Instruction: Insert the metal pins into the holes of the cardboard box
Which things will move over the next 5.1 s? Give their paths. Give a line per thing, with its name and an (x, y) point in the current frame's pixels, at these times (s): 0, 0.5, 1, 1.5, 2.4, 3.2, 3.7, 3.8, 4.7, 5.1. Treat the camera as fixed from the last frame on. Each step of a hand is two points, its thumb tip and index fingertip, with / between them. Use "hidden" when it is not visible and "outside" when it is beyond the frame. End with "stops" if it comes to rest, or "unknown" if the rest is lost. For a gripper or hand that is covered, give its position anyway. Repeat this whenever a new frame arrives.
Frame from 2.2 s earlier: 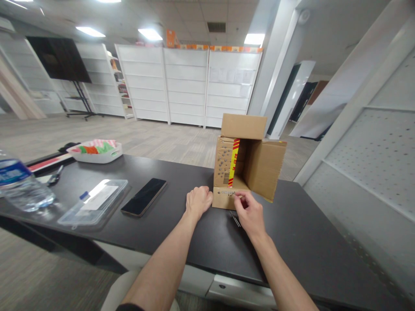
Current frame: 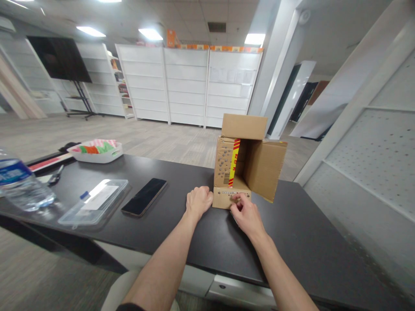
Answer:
small metal pin: hidden hidden hidden hidden hidden (235, 202) (242, 196) (242, 196) (241, 196) (238, 194)
right hand: (235, 205)/(232, 200) (234, 213)/(231, 209) (230, 212)/(229, 210) (229, 216)/(229, 216) (226, 217)/(226, 220) (235, 205)/(234, 204) (244, 200)/(243, 198) (244, 199)/(243, 198) (242, 199)/(241, 198) (239, 196)/(237, 195)

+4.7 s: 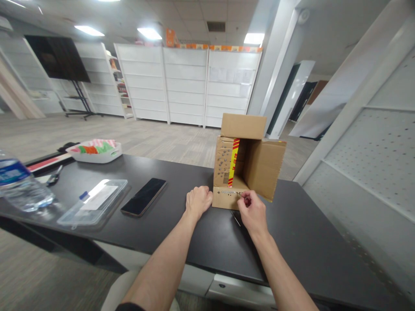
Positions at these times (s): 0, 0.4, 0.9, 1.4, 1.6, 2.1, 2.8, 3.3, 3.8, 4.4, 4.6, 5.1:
right hand: (241, 199)/(241, 198) (238, 196)/(237, 194) (240, 194)/(237, 191) (241, 195)/(239, 194) (240, 194)/(238, 193) (239, 195)/(236, 192) (240, 197)/(236, 192) (241, 197)/(236, 193) (241, 197)/(235, 193) (239, 198)/(235, 195) (238, 201)/(234, 199) (231, 211)/(225, 210)

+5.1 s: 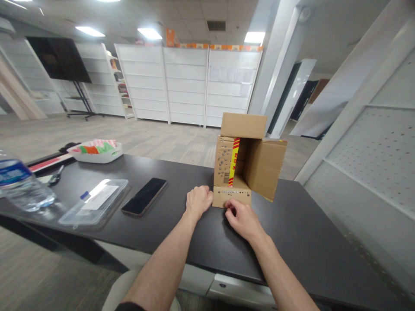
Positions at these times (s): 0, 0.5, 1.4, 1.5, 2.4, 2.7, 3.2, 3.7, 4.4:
right hand: (231, 211)/(226, 210) (229, 218)/(219, 216) (230, 212)/(228, 215) (229, 212)/(227, 214) (242, 196)/(241, 196) (247, 194)/(245, 192) (247, 194)/(244, 192) (244, 194)/(241, 190) (244, 194)/(239, 191)

